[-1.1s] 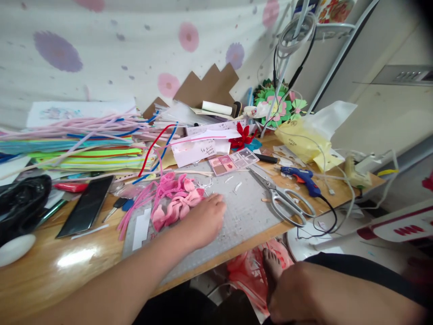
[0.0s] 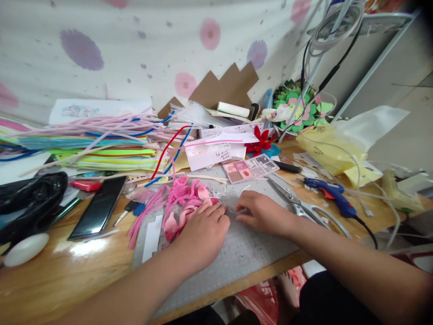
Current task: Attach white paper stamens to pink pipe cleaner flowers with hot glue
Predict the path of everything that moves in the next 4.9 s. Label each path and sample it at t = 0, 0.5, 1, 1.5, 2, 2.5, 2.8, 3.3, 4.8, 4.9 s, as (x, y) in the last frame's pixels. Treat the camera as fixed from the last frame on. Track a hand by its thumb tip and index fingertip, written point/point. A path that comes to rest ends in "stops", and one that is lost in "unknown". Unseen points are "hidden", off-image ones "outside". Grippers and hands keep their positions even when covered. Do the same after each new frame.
small white paper strip: hidden hidden hidden (217, 213) (224, 217) (237, 238) (235, 235) hidden hidden hidden
left hand: (220, 229)/(226, 226) (211, 218)/(213, 220) (203, 207)/(207, 212) (212, 213)/(214, 220) (221, 217)/(222, 225) (234, 240)/(237, 245) (232, 239)/(233, 245) (239, 253)/(237, 258) (241, 264)/(239, 266) (242, 265)/(240, 267)
right hand: (240, 219)/(239, 216) (228, 193)/(229, 195) (228, 203)/(223, 197) (222, 196)/(220, 199) (224, 224)/(223, 223) (239, 238)/(244, 247) (254, 209)/(255, 216) (250, 202)/(245, 205) (224, 190)/(217, 195) (220, 195)/(214, 199)

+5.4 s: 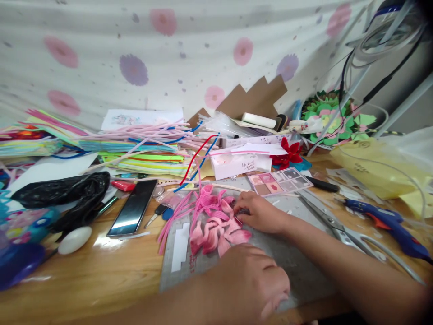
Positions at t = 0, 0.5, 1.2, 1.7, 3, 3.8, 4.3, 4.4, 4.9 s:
small white paper strip: hidden hidden hidden (277, 248) (274, 251) (280, 256) (287, 261) (288, 265) (281, 252)
left hand: (285, 296)/(277, 294) (284, 295)/(278, 293) (283, 287)/(279, 292) (272, 248)/(274, 256) (268, 252)/(271, 256) (275, 258)/(281, 266) (283, 265)/(289, 276) (283, 263)/(288, 273) (278, 253)/(278, 263)
right hand: (240, 215)/(235, 218) (254, 205)/(247, 208) (294, 197)/(285, 198) (322, 226)/(316, 230) (295, 239)/(303, 239) (302, 245)/(308, 256) (305, 252)/(306, 263) (309, 254)/(307, 264) (348, 289)/(307, 271)

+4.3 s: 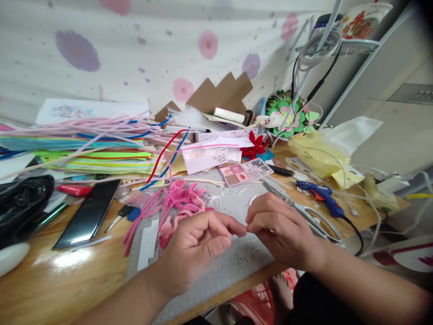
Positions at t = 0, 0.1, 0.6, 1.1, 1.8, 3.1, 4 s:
left hand: (231, 241)/(234, 248) (231, 239)/(234, 246) (229, 232)/(228, 240) (229, 228)/(228, 238) (229, 231)/(230, 241) (234, 242)/(236, 250) (251, 295)/(251, 305)
right hand: (252, 227)/(249, 235) (255, 228)/(249, 235) (272, 246)/(251, 241) (269, 247)/(248, 240) (267, 249)/(247, 241) (257, 229)/(246, 228) (262, 207)/(259, 211)

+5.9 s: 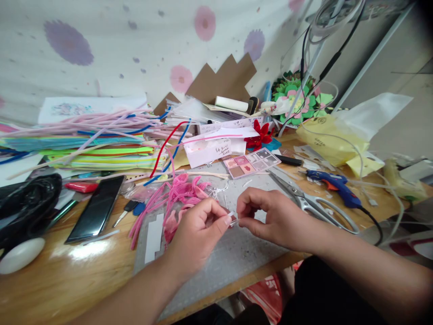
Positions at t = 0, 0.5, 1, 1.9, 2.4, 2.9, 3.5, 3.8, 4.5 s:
blue hot glue gun: (335, 182) (335, 182) (335, 182) (335, 182) (335, 182) (335, 182) (357, 165) (326, 209) (312, 228)
small white paper strip: (231, 215) (233, 219) (229, 211) (242, 227) (237, 218) (235, 214) (231, 210) (231, 211) (233, 215)
thin white stamen: (236, 221) (238, 222) (239, 213) (251, 202) (257, 195) stops
thin white stamen: hidden hidden hidden (246, 226) (244, 214) (240, 209) (237, 206) (236, 207) (238, 209)
left hand: (231, 215)/(226, 224) (231, 221)/(228, 228) (228, 214)/(225, 221) (242, 227)/(240, 237) (234, 218)/(234, 228) (233, 215)/(234, 223) (231, 211)/(232, 222) (230, 214)/(231, 222) (232, 219)/(234, 225)
right hand: (241, 223)/(242, 220) (244, 224)/(243, 218) (256, 196)/(251, 192) (239, 223)/(245, 227) (280, 189)/(280, 192) (347, 194)/(347, 200) (352, 183)/(355, 179) (302, 224)/(305, 217) (285, 231)/(293, 238)

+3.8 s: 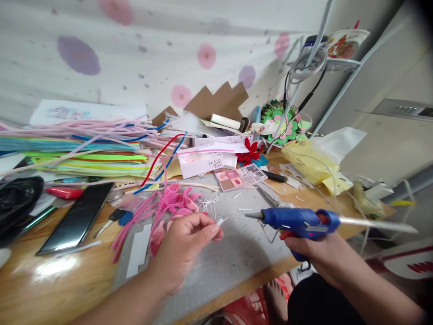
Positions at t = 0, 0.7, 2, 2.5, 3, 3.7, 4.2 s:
blue hot glue gun: (301, 222) (288, 239) (292, 243) (329, 183) (312, 190) (308, 199) (308, 199)
small white paper strip: (220, 222) (221, 226) (223, 226) (221, 222) (218, 217) (217, 220) (211, 214)
left hand: (219, 224)/(219, 233) (220, 229)/(221, 235) (221, 230)/(222, 235) (220, 225)/(221, 231) (218, 221)/(219, 229) (217, 224)/(218, 229) (212, 216)/(211, 223)
right hand: (282, 236)/(285, 229) (267, 242)/(273, 249) (274, 244)/(277, 250) (314, 187)/(320, 192) (311, 192)/(314, 196) (219, 217)/(220, 233) (225, 217)/(229, 224)

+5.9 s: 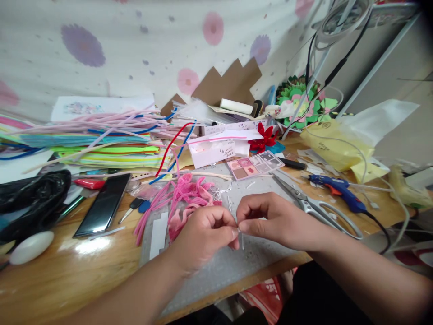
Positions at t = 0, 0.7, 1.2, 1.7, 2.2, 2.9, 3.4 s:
right hand: (233, 226)/(243, 231) (244, 232)/(243, 233) (239, 236)/(242, 235) (238, 232)/(242, 232) (243, 228)/(244, 231) (238, 224)/(239, 229) (241, 229)/(244, 230)

